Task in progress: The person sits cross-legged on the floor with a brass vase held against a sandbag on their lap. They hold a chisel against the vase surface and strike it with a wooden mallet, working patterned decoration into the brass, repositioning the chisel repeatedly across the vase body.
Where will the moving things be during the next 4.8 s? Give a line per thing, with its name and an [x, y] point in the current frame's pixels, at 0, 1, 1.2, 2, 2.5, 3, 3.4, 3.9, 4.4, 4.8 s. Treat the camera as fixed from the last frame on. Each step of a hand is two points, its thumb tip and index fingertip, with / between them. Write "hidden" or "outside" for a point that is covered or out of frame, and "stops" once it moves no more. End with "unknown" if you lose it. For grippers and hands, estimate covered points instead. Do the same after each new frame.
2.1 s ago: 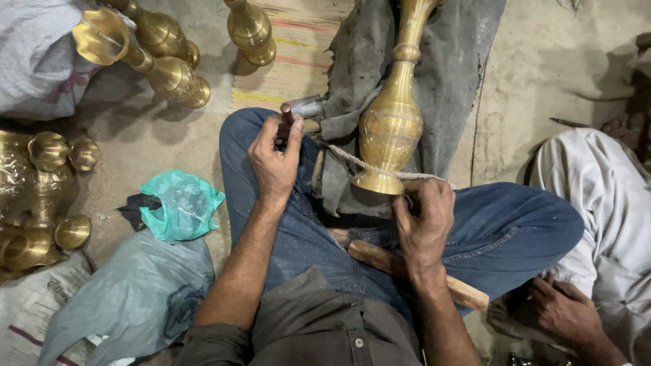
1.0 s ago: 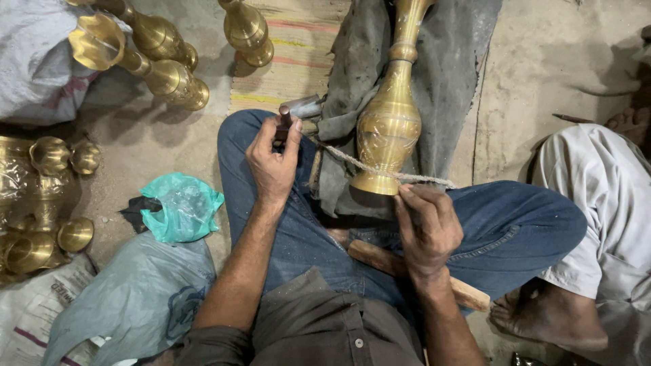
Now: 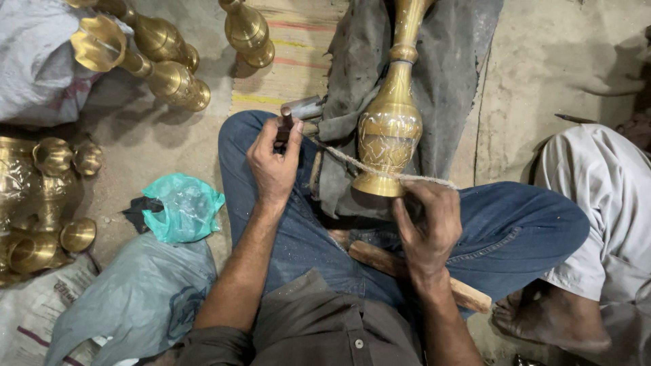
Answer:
engraved brass vase: [392, 114] [392, 113] [392, 113] [390, 112] [391, 114] [392, 115] [398, 117] [405, 118] [401, 147] [401, 147]
dark metal chisel: [286, 126] [286, 124] [286, 124] [280, 128] [273, 128] [341, 121] [368, 106] [383, 83] [433, 112] [440, 110]
wooden mallet stick: [419, 277] [419, 277] [419, 277] [419, 277] [419, 277] [419, 277] [419, 277] [419, 277] [414, 265] [575, 97]
left hand: [300, 122]/[291, 119] [301, 121]/[289, 119] [300, 121]/[291, 120] [290, 127]/[288, 121] [284, 135]/[283, 124] [358, 142]/[352, 120] [383, 123]/[381, 98] [394, 104]/[392, 74] [421, 133]/[436, 99] [429, 132]/[443, 96]
right hand: [398, 196]/[413, 186] [400, 194]/[410, 190] [401, 196]/[409, 188] [402, 195]/[410, 188] [399, 195]/[406, 184] [401, 202]/[395, 180] [398, 211]/[383, 181] [368, 243]/[380, 184] [394, 275]/[400, 245] [545, 129]/[573, 100]

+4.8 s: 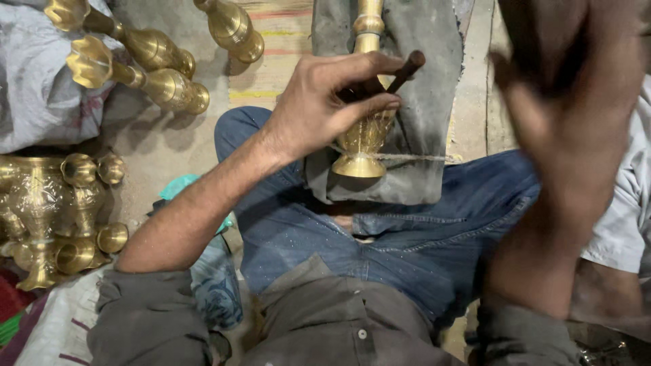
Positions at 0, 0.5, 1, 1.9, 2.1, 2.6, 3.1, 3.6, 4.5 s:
wooden mallet stick: [544, 41] [472, 44] [516, 34] [541, 49] [485, 70] [499, 65] [595, 63] [552, 68] [487, 78]
right hand: [523, 84]/[551, 45] [475, 64]/[490, 40] [479, 75]/[499, 73] [507, 82]/[528, 75] [502, 93]/[523, 87] [509, 90]/[531, 82] [535, 60]/[545, 57] [519, 88]/[533, 79] [494, 99]/[512, 87]

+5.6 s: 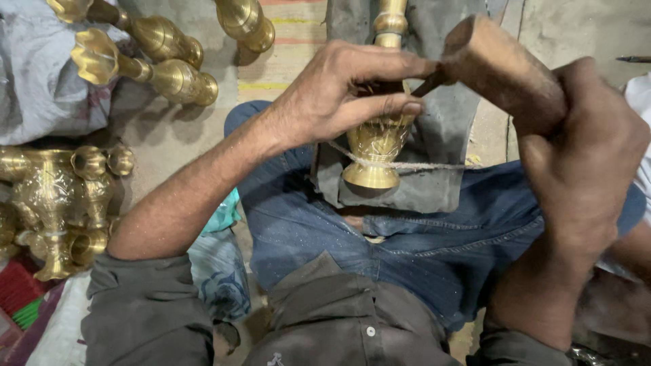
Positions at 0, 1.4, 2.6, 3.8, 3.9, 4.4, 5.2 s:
dark metal chisel: [423, 88] [422, 87] [412, 71] [411, 67] [412, 66] stops
wooden mallet stick: [517, 83] [511, 77] [519, 38] [552, 44] [581, 44] [515, 51] [597, 34]
left hand: [419, 112]/[437, 73] [413, 108]/[430, 71] [406, 99]/[419, 63] [399, 91]/[420, 54] [399, 92]/[417, 52] [405, 87]/[422, 48] [406, 87]/[431, 50]
right hand: [529, 107]/[555, 93] [520, 108]/[544, 103] [531, 65]/[557, 50] [535, 85]/[551, 68] [534, 76]/[553, 65] [549, 81]/[574, 78] [526, 78]/[549, 63]

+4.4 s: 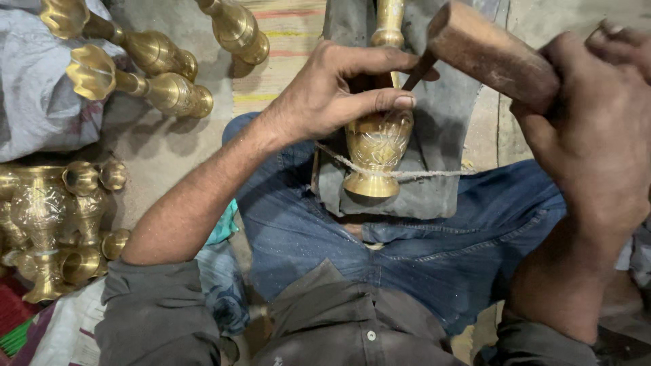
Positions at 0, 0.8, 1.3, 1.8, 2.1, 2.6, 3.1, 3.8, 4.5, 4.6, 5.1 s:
engraved brass vase: [379, 124] [379, 124] [379, 124] [379, 124] [379, 124] [378, 104] [391, 109] stops
dark metal chisel: [413, 80] [417, 78] [418, 77] [417, 76] [414, 73] [344, 48] [405, 61] [423, 74] [423, 69] [419, 73] [418, 72]
wooden mallet stick: [507, 65] [583, 51] [573, 59] [497, 64] [499, 65] [421, 116] [447, 107] [519, 36] [566, 43] [495, 66] [497, 62]
left hand: [407, 101]/[422, 64] [409, 101]/[431, 67] [409, 97]/[430, 61] [411, 98]/[420, 69] [401, 99]/[420, 71] [355, 55]/[348, 30] [405, 86]/[408, 58] [416, 95]/[423, 66] [420, 91]/[428, 62] [417, 96]/[425, 69] [413, 95]/[417, 69]
right hand: [540, 93]/[562, 90] [519, 91]/[540, 77] [528, 97]/[541, 81] [520, 99]/[534, 79] [511, 100]/[533, 69] [383, 155]/[429, 137] [423, 142]/[450, 133] [510, 66]/[539, 28] [518, 84]/[541, 69] [514, 92]/[536, 69] [514, 84]/[536, 69]

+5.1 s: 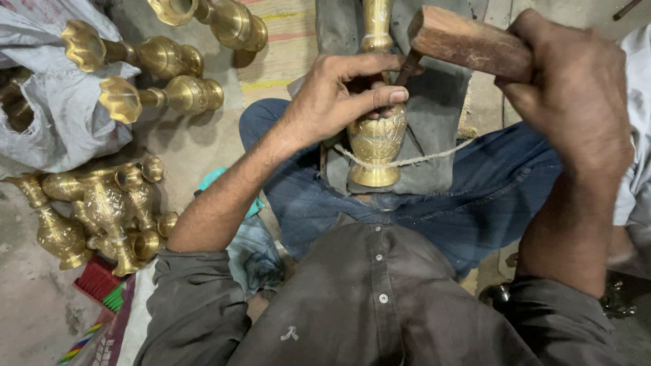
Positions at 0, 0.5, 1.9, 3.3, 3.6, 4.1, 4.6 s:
engraved brass vase: [377, 120] [377, 120] [377, 105] [379, 115] stops
dark metal chisel: [404, 75] [405, 73] [353, 45] [393, 64] [390, 62] stops
wooden mallet stick: [486, 49] [516, 36] [425, 109] outside [460, 5] outside outside
left hand: [400, 99]/[403, 71] [399, 96]/[402, 63] [370, 53]/[355, 20] [399, 82]/[388, 51] stops
right hand: [504, 70]/[523, 56] [491, 70]/[517, 70] [392, 129]/[404, 125] [475, 31]/outside [495, 32]/outside [486, 31]/outside [478, 39]/[494, 10]

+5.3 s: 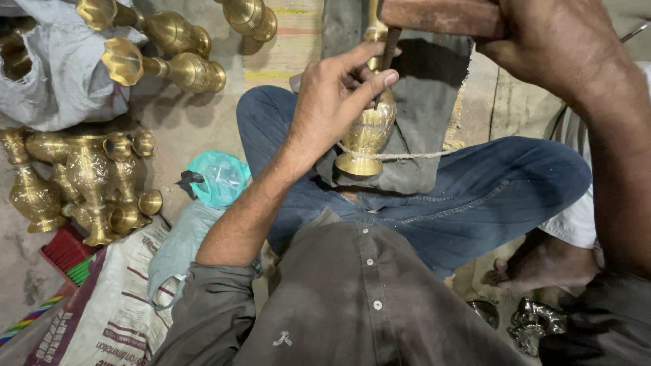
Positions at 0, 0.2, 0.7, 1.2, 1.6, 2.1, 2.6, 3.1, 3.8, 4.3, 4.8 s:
wooden mallet stick: [456, 17] [454, 20] [460, 15] [493, 15] [449, 19] [452, 15] [483, 13] [487, 10] [443, 16] [489, 10] hidden
right hand: [483, 43]/[499, 13] [475, 52]/[488, 20] [475, 44]/[489, 15] [469, 38]/[505, 38] [477, 49]/[487, 13] [469, 32]/[486, 15] [466, 33]/[477, 20] [472, 27]/[499, 31] [474, 44]/[488, 22] [472, 33]/[506, 31] [475, 12]/[489, 5]

